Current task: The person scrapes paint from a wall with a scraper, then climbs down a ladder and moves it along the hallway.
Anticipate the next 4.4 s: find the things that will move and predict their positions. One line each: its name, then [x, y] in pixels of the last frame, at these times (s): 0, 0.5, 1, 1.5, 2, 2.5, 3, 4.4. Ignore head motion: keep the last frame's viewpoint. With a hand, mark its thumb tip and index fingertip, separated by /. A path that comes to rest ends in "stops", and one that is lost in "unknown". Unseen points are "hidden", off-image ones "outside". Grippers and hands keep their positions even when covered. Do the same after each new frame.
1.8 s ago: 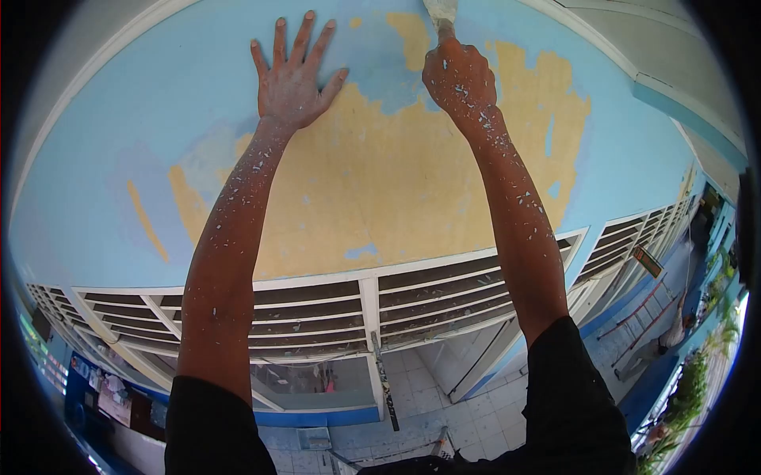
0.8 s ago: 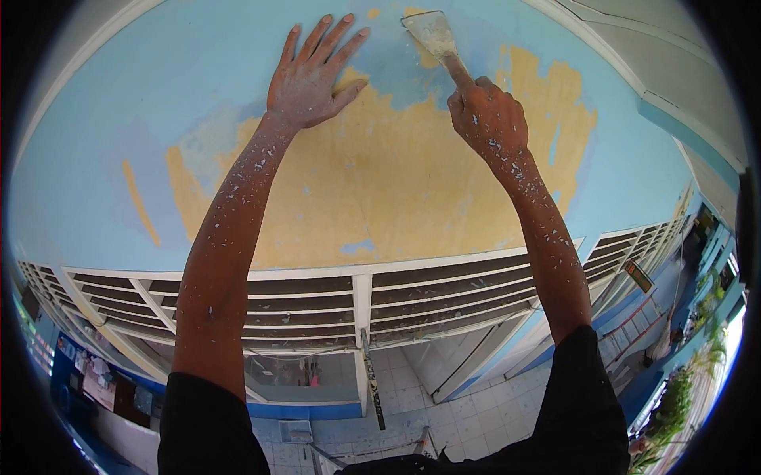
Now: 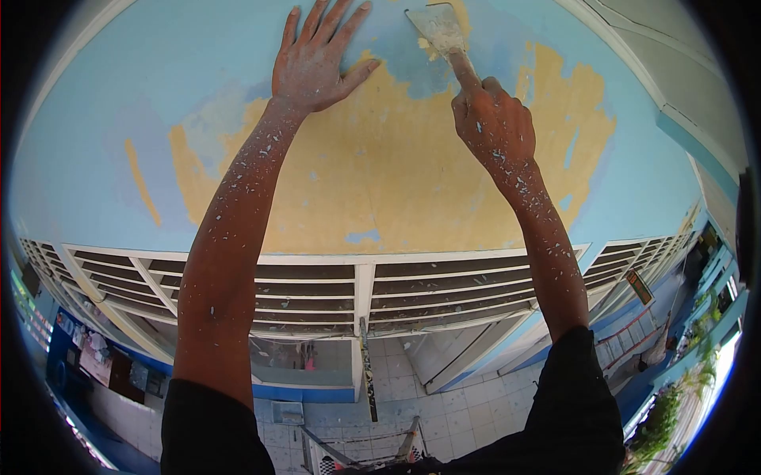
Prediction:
metal paint scraper: [446, 37] [446, 58] [445, 113] [427, 110] [419, 78] [383, 30] [427, 20] [449, 44]
left hand: [378, 59]/[376, 4] [373, 61]/[368, 5] [364, 65]/[345, 7] [361, 67]/[342, 12] unknown
right hand: [465, 99]/[459, 51] [464, 125]/[461, 78] [460, 170]/[457, 125] [443, 174]/[440, 128] [441, 142]/[434, 96] [406, 100]/[399, 52] [442, 81]/[441, 37] [451, 89]/[455, 57]

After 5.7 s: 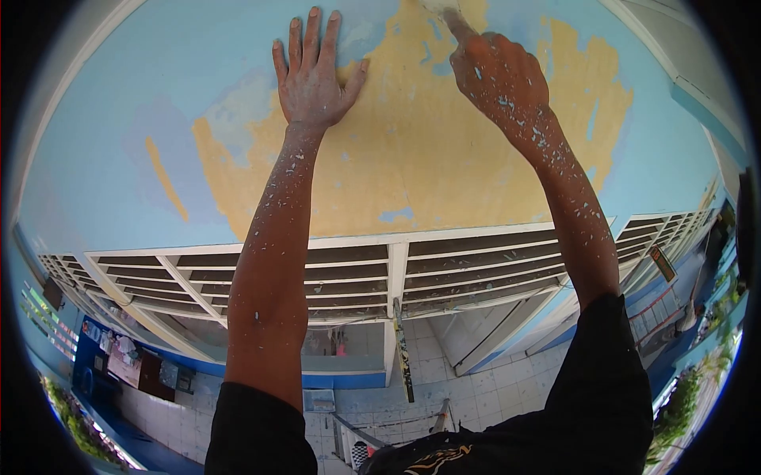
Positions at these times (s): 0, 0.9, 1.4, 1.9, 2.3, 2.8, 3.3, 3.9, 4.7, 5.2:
metal paint scraper: [445, 6] [400, 80] [446, 97] [460, 107] [475, 116] [470, 92] [472, 106] [479, 104] [506, 107] [511, 95]
left hand: [363, 61]/[338, 15] [328, 61]/[302, 26] [330, 64]/[310, 28] [339, 65]/[306, 33] [356, 67]/[311, 39] [355, 68]/[314, 39] unknown
right hand: [462, 72]/[458, 34] [437, 143]/[424, 102] [475, 155]/[465, 115] [457, 170]/[470, 125] [470, 172]/[484, 128] [474, 154]/[481, 110] [480, 168]/[482, 127] [489, 160]/[488, 121] [508, 156]/[511, 125] [525, 140]/[534, 108]

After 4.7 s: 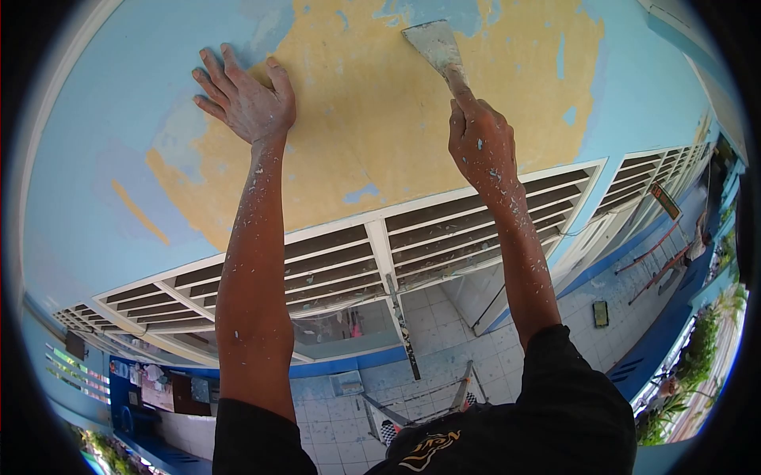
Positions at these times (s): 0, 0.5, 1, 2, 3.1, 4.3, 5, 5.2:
metal paint scraper: [445, 56] [443, 41] [429, 38] [410, 25] [382, 13] outside outside outside
right hand: [458, 110]/[455, 75] [471, 88]/[475, 50] [449, 103]/[441, 53] [433, 85]/[426, 42] [416, 72]/[398, 34] [400, 27]/outside [385, 57]/[384, 43] [372, 18]/outside

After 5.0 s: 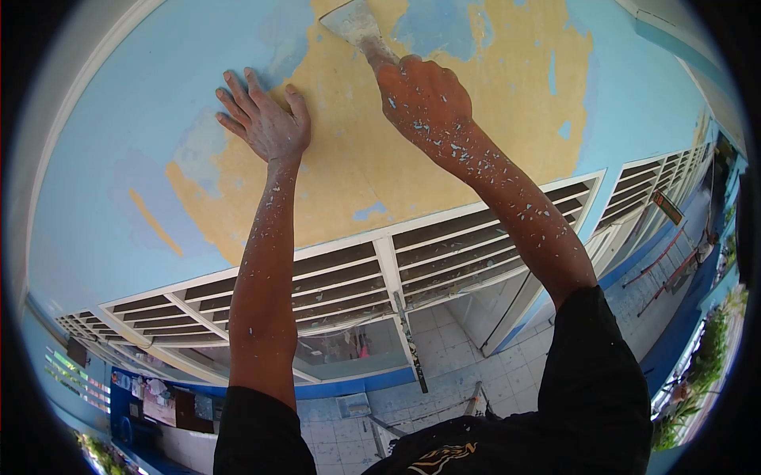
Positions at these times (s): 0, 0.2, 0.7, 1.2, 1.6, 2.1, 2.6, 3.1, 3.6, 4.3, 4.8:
metal paint scraper: [361, 30] [355, 2] [387, 13] [373, 59] [346, 33] [467, 62] [462, 82] [450, 68] [458, 41] [491, 47] [471, 73]
left hand: [289, 88]/[248, 70] [296, 89]/[253, 67] [328, 44]/outside [299, 21]/outside [300, 17]/outside [331, 73]/outside [331, 69]/outside unknown
right hand: [390, 83]/[389, 70] [378, 47]/[370, 27] [399, 50]/[397, 34] [398, 111]/[398, 100] [363, 85]/[357, 61] [473, 118]/[473, 81] [470, 135]/[468, 104] [462, 126]/[459, 87] [465, 82]/[465, 50] [498, 93]/[497, 70] [478, 129]/[478, 92]

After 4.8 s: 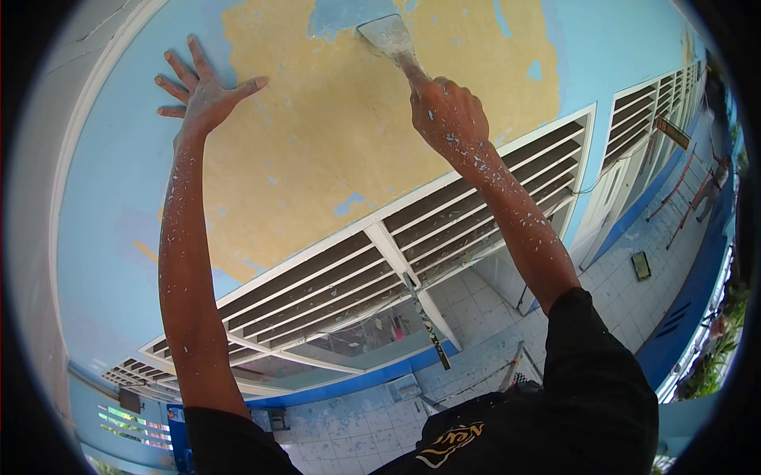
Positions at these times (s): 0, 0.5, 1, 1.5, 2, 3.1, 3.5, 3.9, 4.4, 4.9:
metal paint scraper: [395, 44] [384, 43] [364, 43] [358, 50] [344, 32] [338, 47] [338, 54] [329, 60] [314, 37] [319, 64]
right hand: [420, 98]/[408, 60] [411, 95]/[402, 62] [396, 92]/[380, 57] [390, 98]/[376, 63] [376, 79]/[362, 46] [373, 99]/[358, 64] [370, 104]/[358, 72] [364, 111]/[349, 79] [352, 100]/[336, 57] [350, 118]/[339, 80]

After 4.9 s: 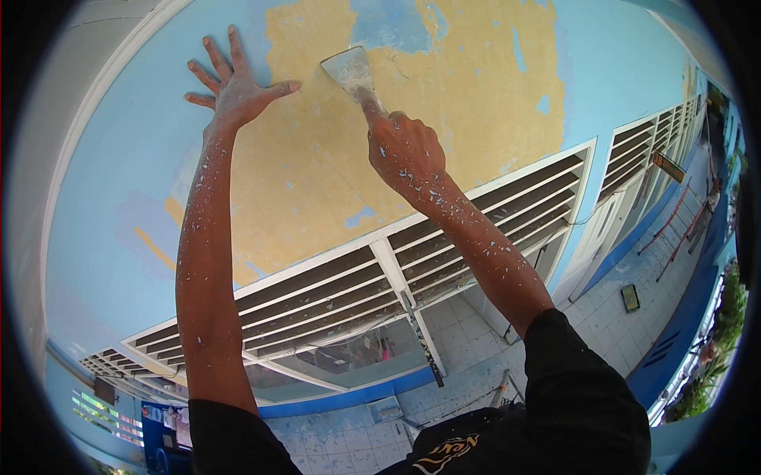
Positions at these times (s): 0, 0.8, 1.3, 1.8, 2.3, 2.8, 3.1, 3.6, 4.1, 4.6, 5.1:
metal paint scraper: [357, 77] [336, 59] [319, 36] [301, 9] [293, 15] [304, 26] [369, 13] [470, 65] [455, 11] [442, 4] [446, 30]
right hand: [379, 132]/[373, 95] [358, 112]/[349, 75] [338, 84]/[342, 71] [318, 53]/[323, 42] [317, 60]/[316, 46] [320, 74]/[322, 61] [392, 61]/[384, 36] [483, 109]/[480, 85] [474, 57]/[467, 33] [461, 53]/[452, 24] [467, 79]/[458, 52]

